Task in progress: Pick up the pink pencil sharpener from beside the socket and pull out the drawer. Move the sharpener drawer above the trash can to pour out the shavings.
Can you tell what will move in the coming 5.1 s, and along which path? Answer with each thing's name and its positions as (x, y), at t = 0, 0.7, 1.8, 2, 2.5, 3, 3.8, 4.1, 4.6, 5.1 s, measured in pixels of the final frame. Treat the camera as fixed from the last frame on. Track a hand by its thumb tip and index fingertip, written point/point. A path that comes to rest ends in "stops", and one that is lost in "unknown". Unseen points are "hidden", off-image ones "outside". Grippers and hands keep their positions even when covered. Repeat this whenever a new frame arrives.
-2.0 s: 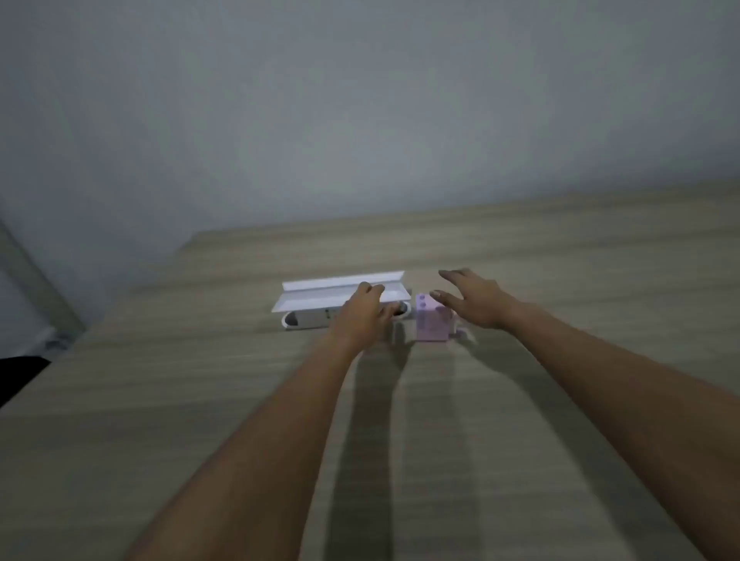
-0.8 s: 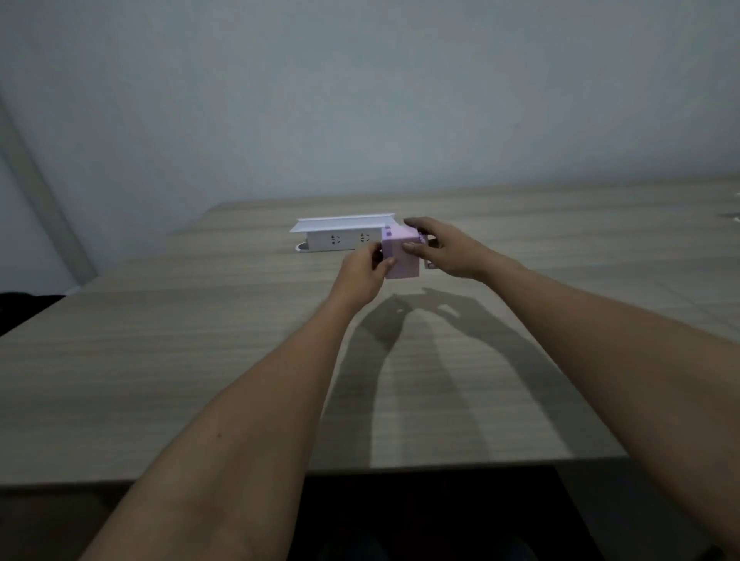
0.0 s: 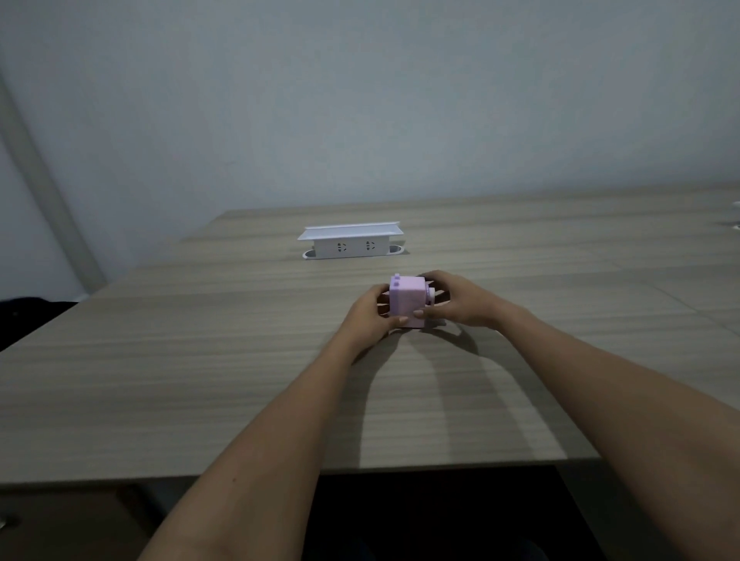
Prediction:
pink sharpener drawer: hidden (373, 313) (559, 280) (671, 292) outside outside outside outside outside outside
left hand: (403, 324)/(394, 290) (368, 327)/(353, 294) (552, 298)/(519, 260) (664, 307)/(616, 274) outside outside outside outside outside outside
right hand: (418, 315)/(418, 281) (421, 319)/(420, 288) (584, 289)/(577, 271) (704, 298)/(698, 284) outside outside outside outside outside outside

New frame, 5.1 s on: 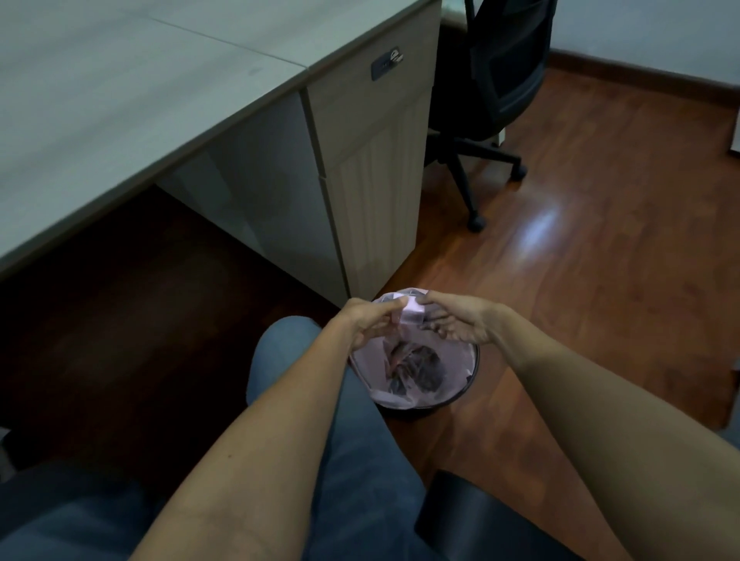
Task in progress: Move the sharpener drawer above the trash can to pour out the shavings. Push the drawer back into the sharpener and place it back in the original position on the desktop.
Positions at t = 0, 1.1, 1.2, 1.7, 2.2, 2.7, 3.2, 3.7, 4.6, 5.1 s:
pink sharpener drawer: (412, 309) (321, 95) (278, 56) outside outside outside outside outside hidden hidden
left hand: (409, 305)/(398, 315) (315, 132)/(304, 101) (273, 99)/(262, 70) outside outside outside outside outside outside outside
right hand: (414, 301)/(416, 315) (337, 116)/(335, 96) (298, 75)/(295, 57) outside outside outside outside outside outside outside

